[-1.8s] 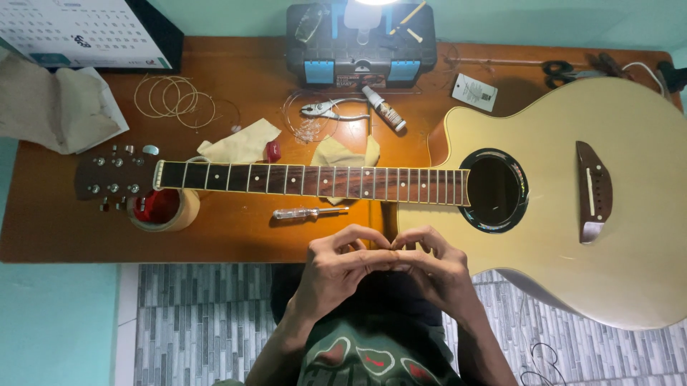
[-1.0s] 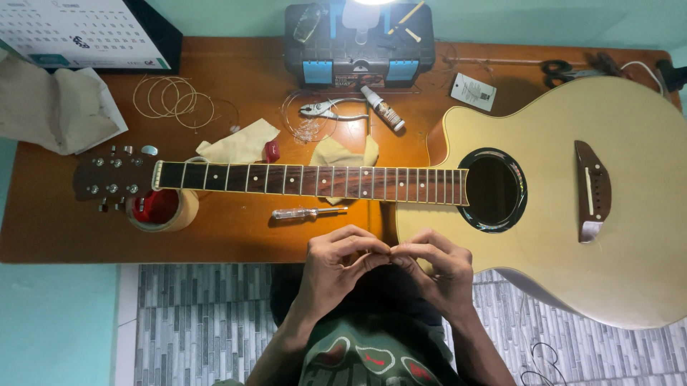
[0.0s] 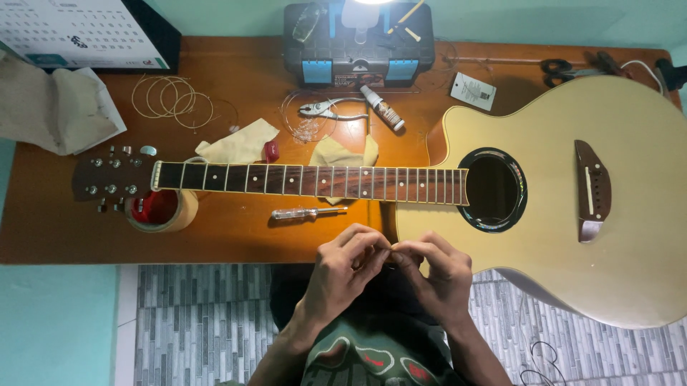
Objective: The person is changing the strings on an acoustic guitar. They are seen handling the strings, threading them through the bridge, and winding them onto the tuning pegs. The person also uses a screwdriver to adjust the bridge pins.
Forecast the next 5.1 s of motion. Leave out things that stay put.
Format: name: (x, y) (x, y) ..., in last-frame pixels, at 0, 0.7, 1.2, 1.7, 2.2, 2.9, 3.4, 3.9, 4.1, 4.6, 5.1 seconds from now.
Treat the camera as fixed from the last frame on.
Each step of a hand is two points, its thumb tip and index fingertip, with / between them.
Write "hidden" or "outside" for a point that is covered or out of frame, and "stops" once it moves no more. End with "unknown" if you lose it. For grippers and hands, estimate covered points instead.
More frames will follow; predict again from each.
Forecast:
thin metal guitar string: (391, 251) (384, 255) (386, 250) (392, 250) (389, 256) (388, 258) (390, 248) (389, 264) (386, 262) (395, 277) (372, 256)
left hand: (390, 253)/(387, 248) (381, 256)/(379, 258) (384, 243)/(382, 243) (386, 254)/(391, 248) (378, 249)/(389, 253) (377, 256)/(382, 262) (385, 254)/(393, 250) (383, 248)/(393, 252) (381, 246)/(390, 252) (386, 255)/(396, 255) (272, 221)/(286, 220)
right hand: (393, 253)/(395, 248) (392, 255)/(389, 251) (389, 254)/(390, 249) (398, 247)/(400, 244) (400, 247)/(397, 242) (396, 257)/(393, 258) (394, 259)/(396, 240) (396, 248)/(390, 243) (395, 253)/(387, 249) (411, 257)/(403, 246) (578, 284)/(571, 258)

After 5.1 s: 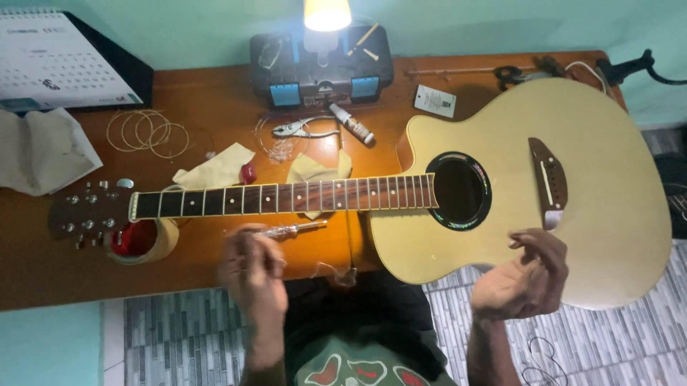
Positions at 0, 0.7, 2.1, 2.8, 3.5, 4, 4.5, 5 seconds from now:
clear-handled screwdriver: (291, 229) (284, 231) (544, 212) (547, 159) (546, 157) (541, 151) (553, 150) (546, 159)
thin metal guitar string: (349, 263) (168, 252) (551, 199) (582, 182) (572, 153) (571, 146) (566, 147) (564, 146)
left hand: (249, 238)/(263, 236) (140, 262)/(143, 251) (537, 217)/(541, 208) (541, 163)/(543, 155) (536, 158)/(539, 154) (535, 155)/(533, 150) (539, 159)/(543, 149) (536, 159)/(538, 153)
right hand: (539, 268)/(530, 244) (318, 251)/(300, 224) (559, 197)/(552, 198) (601, 205)/(592, 185) (578, 155)/(574, 149) (574, 151)/(570, 142) (568, 151)/(564, 143) (565, 152)/(563, 144)

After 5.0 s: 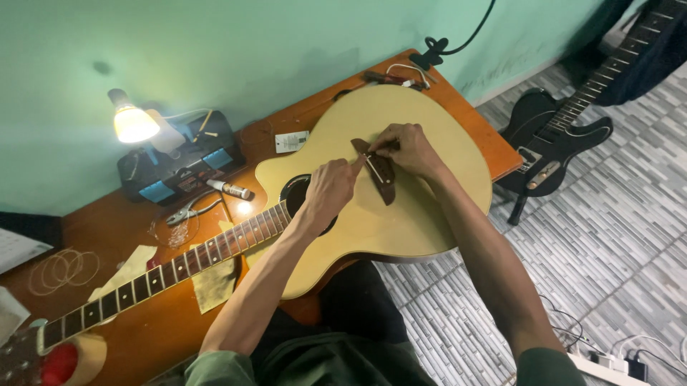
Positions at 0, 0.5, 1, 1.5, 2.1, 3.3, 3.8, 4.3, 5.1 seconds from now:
clear-handled screwdriver: (336, 172) (309, 186) (277, 204) (291, 277) (233, 277) (216, 272) (217, 271) (197, 286) (191, 332)
thin metal guitar string: (372, 151) (368, 156) (414, 144) (322, 138) (226, 123) (360, 140) (404, 99) (502, 150) (293, 362)
left hand: (353, 171)/(360, 163) (349, 190)/(359, 171) (327, 204)/(325, 178) (344, 286)/(348, 262) (294, 280)/(295, 256) (264, 275)/(266, 256) (266, 273)/(268, 255) (230, 277)/(225, 272) (227, 313)/(225, 300)
right hand: (376, 154)/(371, 150) (367, 159)/(370, 152) (416, 141)/(415, 137) (319, 139)/(318, 134) (235, 130)/(229, 123) (364, 136)/(362, 137) (407, 71)/(406, 76) (490, 154)/(495, 153) (303, 366)/(298, 361)

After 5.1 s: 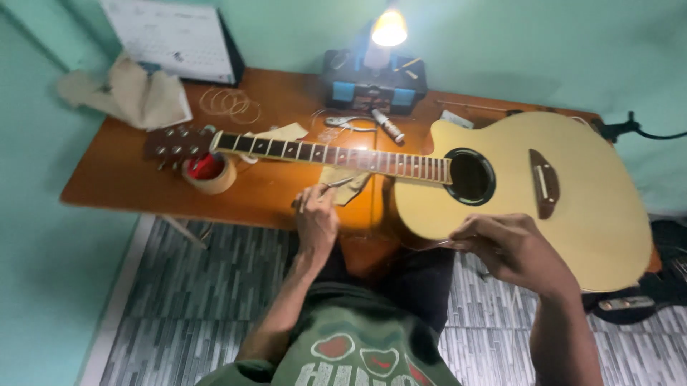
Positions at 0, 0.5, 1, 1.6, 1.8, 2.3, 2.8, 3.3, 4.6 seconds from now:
clear-handled screwdriver: (325, 188) (309, 193) stops
thin metal guitar string: (445, 242) (404, 235) (396, 235) (385, 222) (391, 209) (399, 224) (377, 245) (390, 239) (366, 236)
left hand: (329, 202)/(335, 190) (398, 223)/(412, 199) (389, 233)/(398, 210) (363, 233)/(366, 201) (345, 227)/(341, 228) (385, 248)/(384, 252) (371, 248)/(391, 249) (375, 234)/(389, 246) (275, 223)/(303, 233)
right hand: (455, 249)/(452, 243) (427, 254)/(401, 247) (413, 233)/(405, 229) (398, 217)/(395, 224) (405, 202)/(402, 204) (407, 214)/(404, 211) (393, 237)/(376, 233) (391, 232)/(378, 211) (429, 204)/(418, 180)

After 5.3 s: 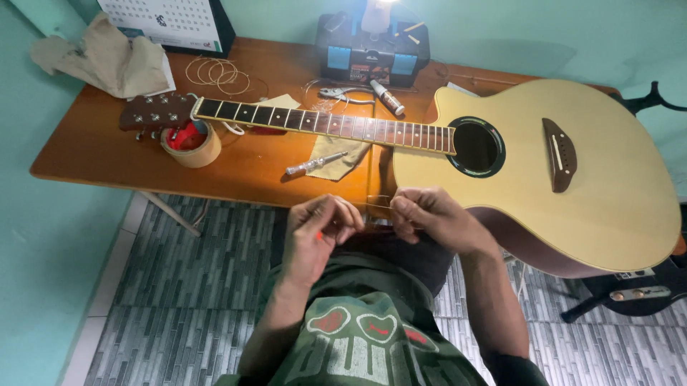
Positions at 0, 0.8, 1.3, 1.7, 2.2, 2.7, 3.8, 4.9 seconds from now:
thin metal guitar string: (376, 209) (402, 200) (378, 226) (381, 225) (382, 215) (378, 211) (376, 213) (370, 225)
left hand: (332, 199)/(351, 227) (283, 198)/(289, 193) (395, 240)/(399, 195) (375, 222)/(382, 224) (356, 209)/(362, 212) (356, 213)/(363, 218) (356, 210)/(368, 229) (329, 197)/(343, 221)
right hand: (394, 199)/(401, 227) (420, 197)/(430, 229) (379, 214)/(400, 241) (387, 200)/(395, 232) (413, 216)/(406, 180) (440, 190)/(401, 164) (401, 210)/(386, 211) (408, 280)/(408, 272)

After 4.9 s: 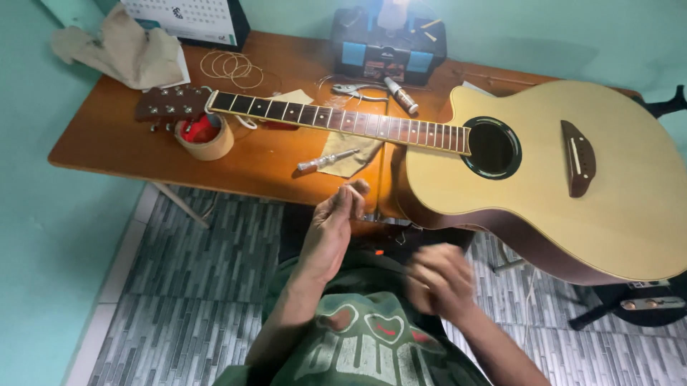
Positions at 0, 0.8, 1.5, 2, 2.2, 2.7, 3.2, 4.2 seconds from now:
thin metal guitar string: (381, 222) (364, 213) (375, 214) (382, 211) (389, 208) (391, 220) (372, 219) (355, 223)
left hand: (341, 192)/(355, 218) (325, 192)/(351, 210) (364, 212)/(391, 212) (374, 214)/(400, 218) (378, 212)/(404, 225) (346, 193)/(364, 213) (331, 189)/(350, 199) (341, 197)/(367, 206)
right hand: (417, 279)/(418, 271) (392, 289)/(380, 245) (397, 222)/(391, 203) (398, 219)/(391, 200) (409, 209)/(398, 197) (424, 199)/(407, 225) (386, 242)/(397, 194) (385, 234)/(367, 225)

